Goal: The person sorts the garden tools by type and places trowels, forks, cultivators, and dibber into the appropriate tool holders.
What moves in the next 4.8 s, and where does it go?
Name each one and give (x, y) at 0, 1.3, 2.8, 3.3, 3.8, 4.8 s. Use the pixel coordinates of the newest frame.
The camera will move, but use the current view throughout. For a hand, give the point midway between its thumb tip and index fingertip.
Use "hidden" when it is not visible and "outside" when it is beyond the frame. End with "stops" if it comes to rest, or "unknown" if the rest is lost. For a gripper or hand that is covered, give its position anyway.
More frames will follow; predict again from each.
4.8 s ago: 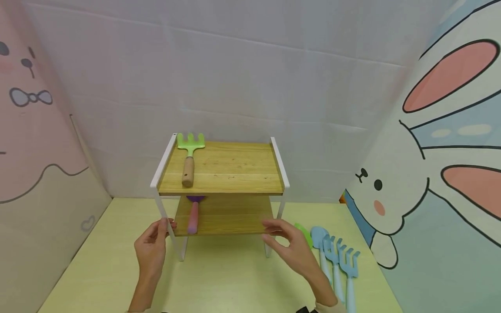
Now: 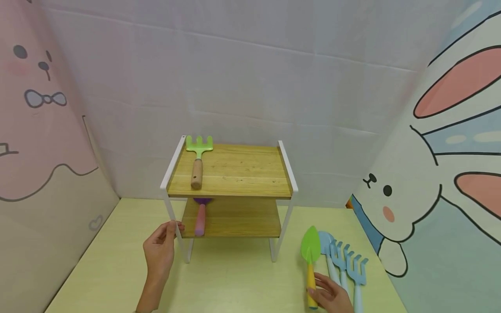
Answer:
green trowel with yellow handle: (311, 263) (299, 268) (265, 249) (253, 238) (245, 231) (234, 221)
right hand: (309, 280) (297, 287) (264, 269) (253, 258) (245, 248) (233, 231)

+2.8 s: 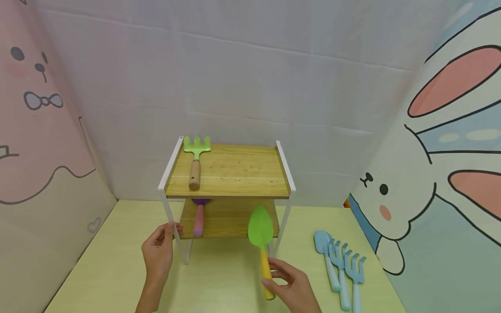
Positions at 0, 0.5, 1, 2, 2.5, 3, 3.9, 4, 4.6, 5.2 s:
green trowel with yellow handle: (263, 249) (251, 238) (244, 231) (233, 221) (230, 217) (230, 213) stops
right hand: (263, 269) (251, 258) (243, 248) (231, 231) (228, 225) (228, 219) (228, 214) (228, 213) (232, 216) (245, 224)

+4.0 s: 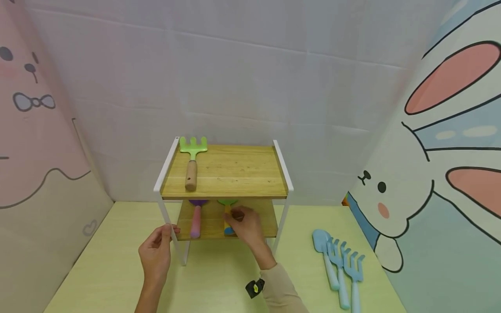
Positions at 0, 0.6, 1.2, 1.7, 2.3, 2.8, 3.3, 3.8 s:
right hand: (225, 214) (230, 217) (243, 224) (254, 231) (268, 239) (281, 246) (296, 252) (313, 258)

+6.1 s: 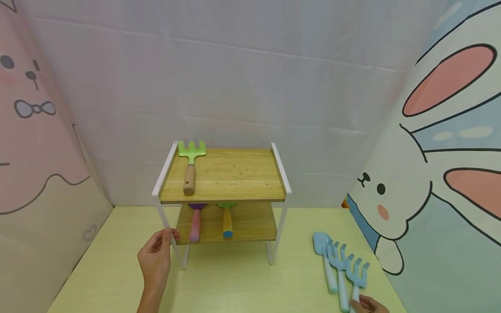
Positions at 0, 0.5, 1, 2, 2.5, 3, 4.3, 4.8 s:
light blue garden fork: hidden hidden (349, 273) (337, 257) (333, 252) (324, 248) (281, 229) (268, 216)

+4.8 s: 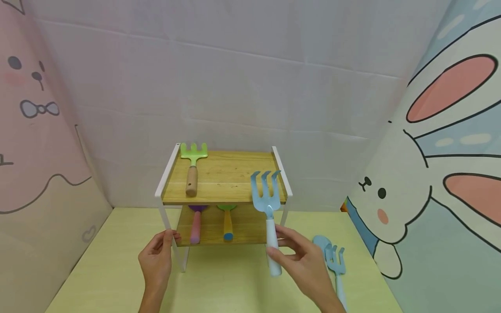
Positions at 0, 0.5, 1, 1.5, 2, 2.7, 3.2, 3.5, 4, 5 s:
light blue garden fork: (270, 218) (258, 207) (248, 196) (239, 187) (234, 182) (229, 172) stops
right hand: (269, 239) (257, 227) (247, 213) (237, 200) (231, 194) (226, 181) (224, 175) (225, 174) (231, 176) (245, 194)

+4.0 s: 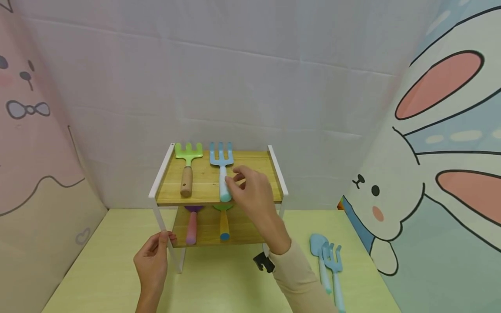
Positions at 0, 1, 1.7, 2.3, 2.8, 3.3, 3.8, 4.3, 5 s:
right hand: (227, 175) (241, 193) (263, 214) (277, 229) (289, 239) (298, 244) (310, 251) (321, 260) (333, 276)

